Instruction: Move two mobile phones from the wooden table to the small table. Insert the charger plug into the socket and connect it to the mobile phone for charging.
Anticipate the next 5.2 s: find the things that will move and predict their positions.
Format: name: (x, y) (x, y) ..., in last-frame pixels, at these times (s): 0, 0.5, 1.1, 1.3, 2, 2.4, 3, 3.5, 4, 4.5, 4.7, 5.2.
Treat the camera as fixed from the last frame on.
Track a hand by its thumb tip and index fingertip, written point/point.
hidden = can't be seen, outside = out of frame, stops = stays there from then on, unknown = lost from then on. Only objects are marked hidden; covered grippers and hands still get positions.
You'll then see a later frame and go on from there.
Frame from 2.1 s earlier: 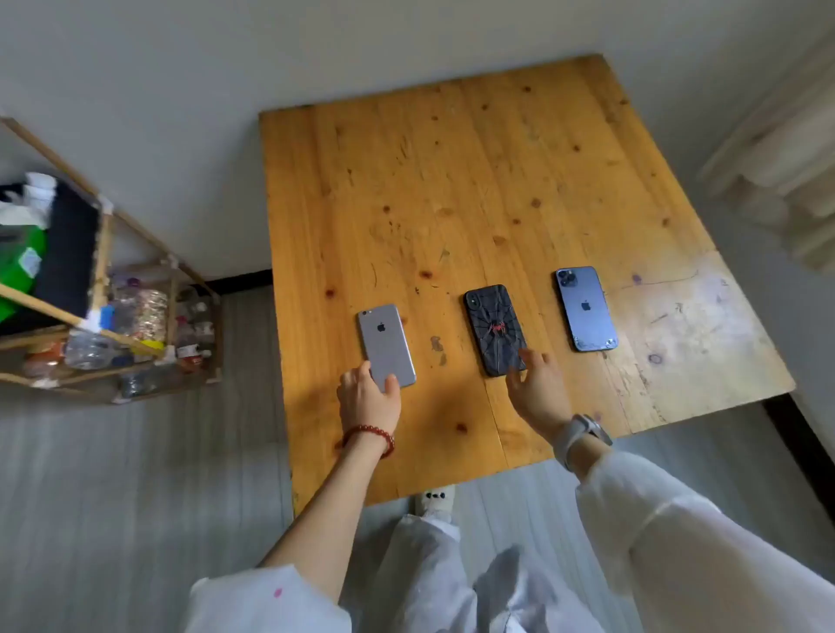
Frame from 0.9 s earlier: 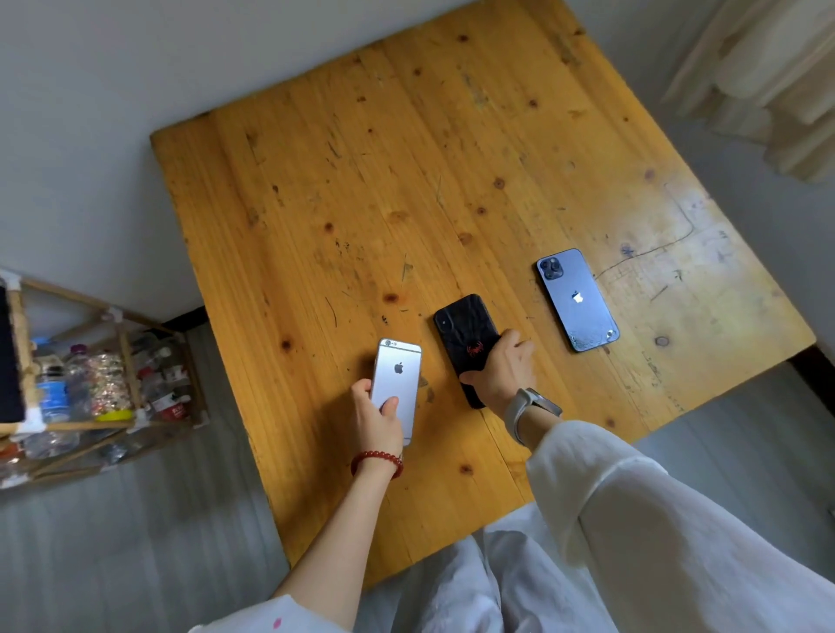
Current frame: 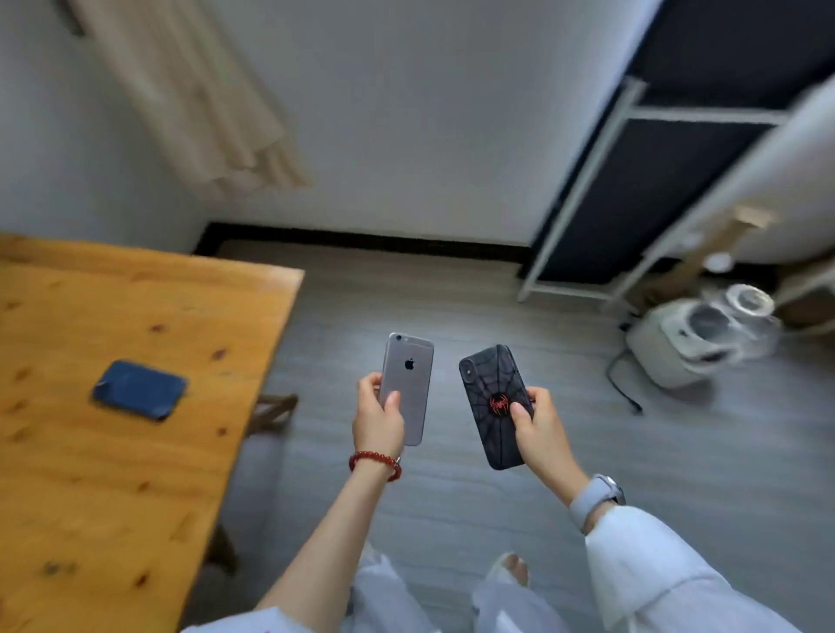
silver iPhone: (407, 386) outside outside outside hidden hidden outside outside outside stops
black phone with spider case: (497, 405) outside outside outside hidden hidden outside hidden hidden hidden hidden hidden
left hand: (391, 392)/(383, 378) outside outside outside unknown
right hand: (515, 402)/(514, 395) outside outside outside unknown

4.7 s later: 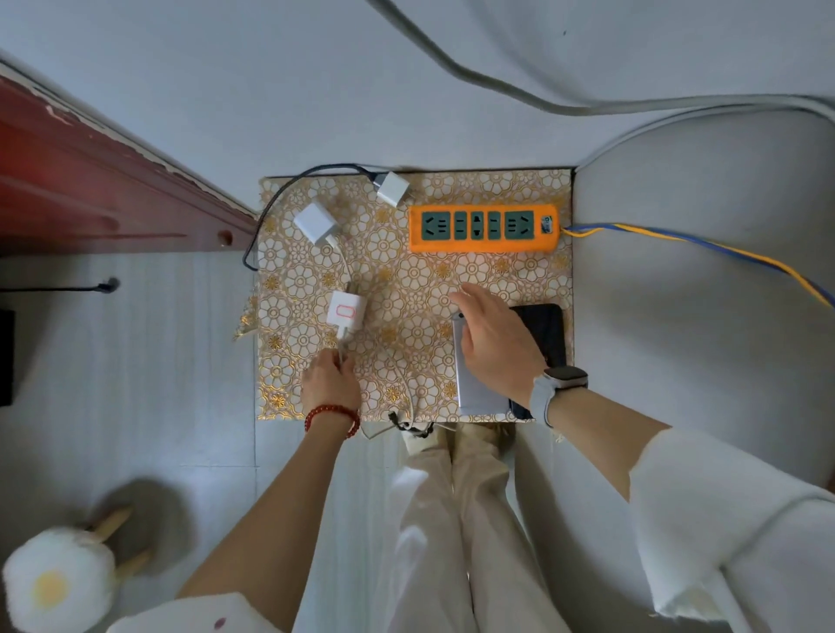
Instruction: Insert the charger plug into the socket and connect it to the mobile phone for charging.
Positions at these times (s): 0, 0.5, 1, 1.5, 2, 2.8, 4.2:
white charger with red marking and white cable: (346, 311) (387, 351) (530, 200) (538, 205) (520, 212) (519, 217) (529, 221)
left hand: (346, 357)/(341, 362) (358, 332)/(370, 330) (417, 303)/(423, 308) (390, 231)/(406, 236) (368, 222)/(384, 228) (387, 315)/(394, 339) (390, 336)/(410, 345)
right hand: (467, 322)/(454, 291) (391, 371)/(380, 321) (530, 221)/(532, 183) (523, 233)/(534, 190) (506, 227)/(511, 196) (522, 277)/(540, 245) (462, 423)/(437, 420)

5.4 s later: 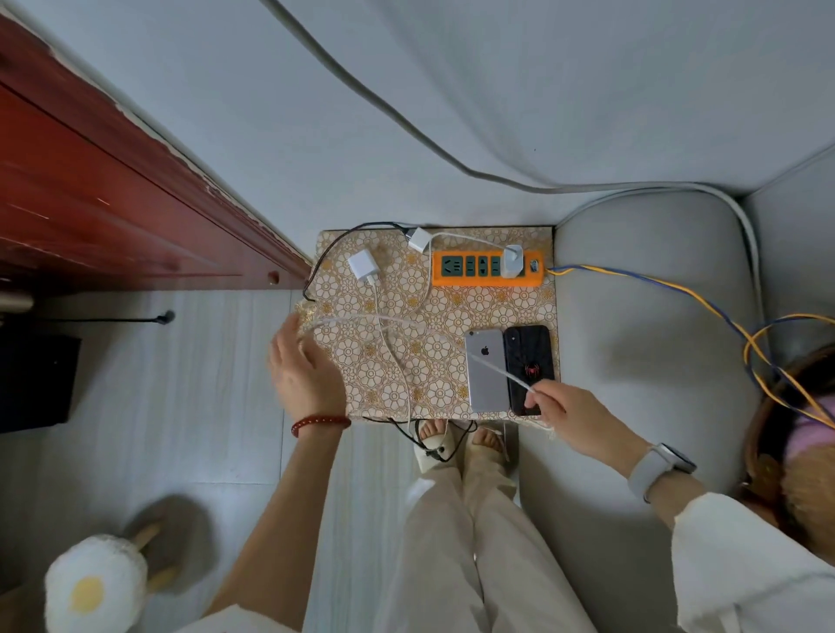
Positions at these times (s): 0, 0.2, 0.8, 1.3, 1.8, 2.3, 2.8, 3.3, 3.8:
silver iPhone: (487, 369) (487, 369) (487, 369) (487, 369) (487, 369) (487, 369) (486, 368) (478, 366) (441, 336)
left hand: (305, 338)/(297, 316) (429, 380)/(418, 323) (443, 381)/(433, 328) (386, 362)/(361, 315) (454, 402)/(457, 399) (472, 431)/(469, 395) (480, 382)/(463, 373) (467, 371)/(463, 362) (430, 346)/(435, 340)
right hand: (537, 390)/(528, 409) (496, 374)/(491, 394) (502, 380)/(496, 400) (549, 383)/(538, 400) (566, 372)/(572, 377) (561, 356)/(556, 352) (530, 374)/(523, 375) (532, 371)/(521, 361) (482, 381)/(477, 398)

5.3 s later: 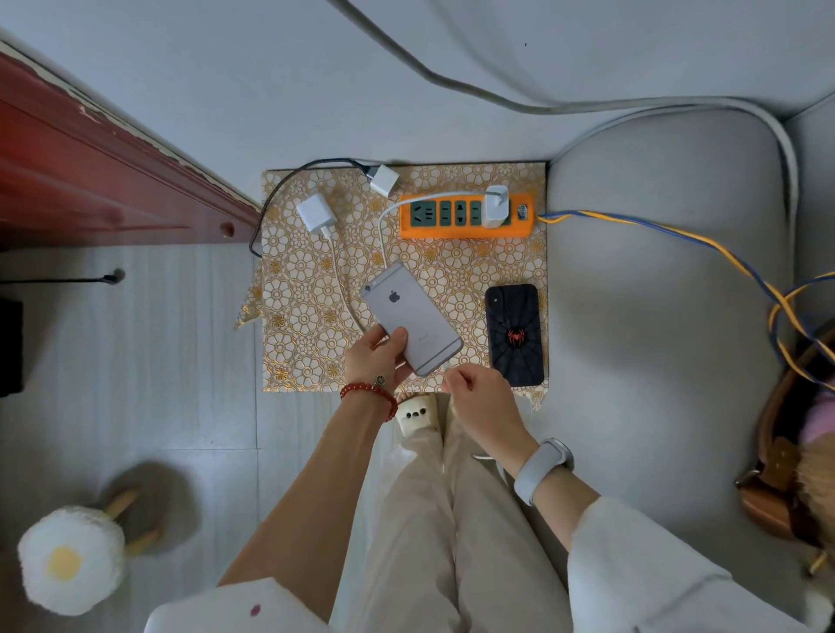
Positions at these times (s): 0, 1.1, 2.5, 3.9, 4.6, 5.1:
silver iPhone: (412, 318) (443, 330) stops
plain white charger with white cable: (316, 213) (316, 213) (475, 210) (463, 202) (470, 200) (466, 212)
left hand: (404, 332)/(402, 321) (364, 303)/(356, 293) (382, 297)/(384, 295) (383, 228)/(398, 241) (377, 228)/(371, 248) (374, 225)/(371, 251)
right hand: (452, 369)/(449, 397) (461, 330)/(460, 311) (449, 262)/(447, 252) (462, 199)/(460, 185) (477, 193)/(464, 173) (471, 208)/(465, 187)

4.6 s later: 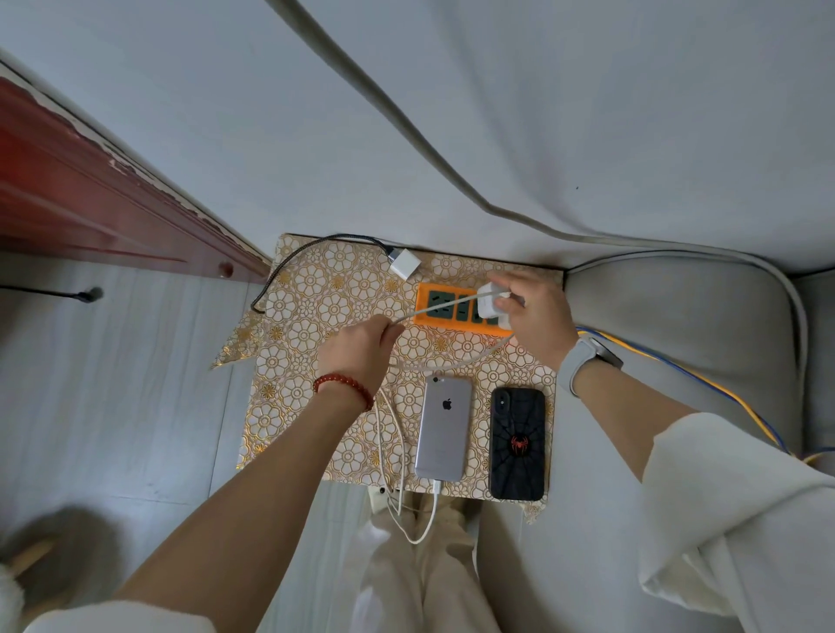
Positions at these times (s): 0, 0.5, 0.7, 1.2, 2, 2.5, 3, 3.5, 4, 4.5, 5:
black phone with spider case: (518, 442) (518, 442) (518, 442) (518, 442) (518, 442) (518, 442) (518, 442) (518, 442) (518, 442) (512, 442) (472, 447)
plain white charger with white cable: (492, 301) (487, 312) (488, 302) (483, 306) (486, 313) (488, 321) (485, 313) (486, 312) (483, 306) (478, 302) (490, 311)
left hand: (396, 318)/(385, 334) (394, 316)/(385, 338) (390, 301)/(382, 325) (377, 358)/(373, 374) (374, 394)/(389, 376) (367, 435)/(396, 444) (288, 472)/(298, 450) (403, 540)/(390, 481) (481, 465)/(480, 439) (490, 466)/(501, 448) (453, 454)/(459, 447)
right hand: (502, 297)/(490, 275) (493, 310)/(489, 287) (489, 301)/(493, 278) (485, 305)/(488, 284) (448, 507)/(430, 519) (429, 559)/(421, 586) (562, 480)/(563, 479) (562, 490)/(553, 469) (551, 465)/(551, 444) (542, 468)/(531, 455) (540, 489)/(517, 488)

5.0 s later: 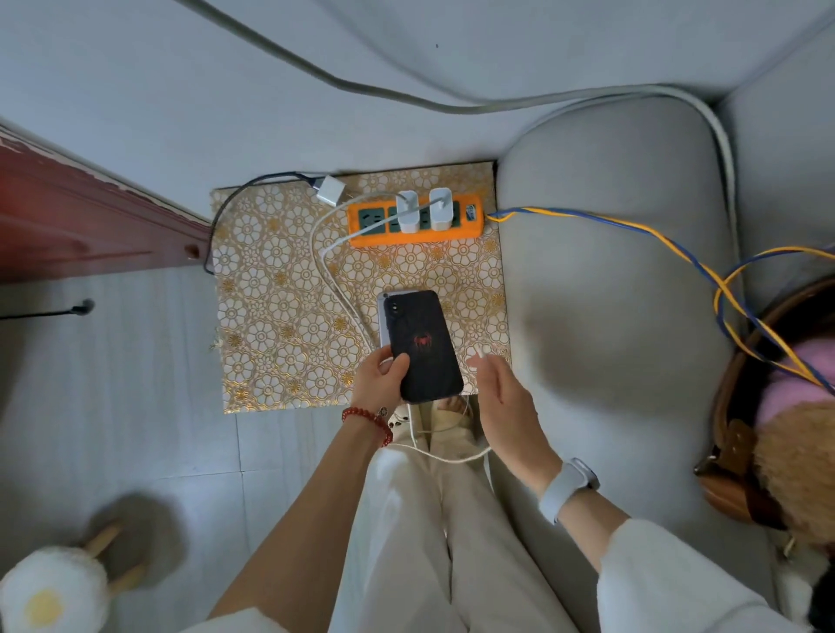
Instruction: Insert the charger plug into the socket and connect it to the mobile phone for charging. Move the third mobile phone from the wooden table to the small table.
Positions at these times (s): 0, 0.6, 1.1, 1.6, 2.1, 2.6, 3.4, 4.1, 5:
silver iPhone: (382, 313) (382, 313) (382, 313) (382, 313) (382, 313) (425, 335) (427, 339) (427, 339) hidden
black phone with spider case: (421, 345) (413, 325) (426, 331) (468, 338) (470, 333) (483, 332) (483, 332) (483, 332) hidden
left hand: (406, 355)/(411, 349) (399, 341)/(402, 332) (416, 350)/(413, 337) (444, 357)/(452, 338) (375, 333)/(358, 323) (417, 351)/(392, 334) (407, 352)/(407, 363) (412, 385)/(398, 351) unknown
right hand: (480, 362)/(461, 368) (438, 380)/(432, 411) (446, 389)/(432, 404) (503, 378)/(484, 337) (463, 361)/(437, 325) (461, 349)/(448, 329) (464, 334)/(458, 319) (487, 346)/(478, 309) unknown

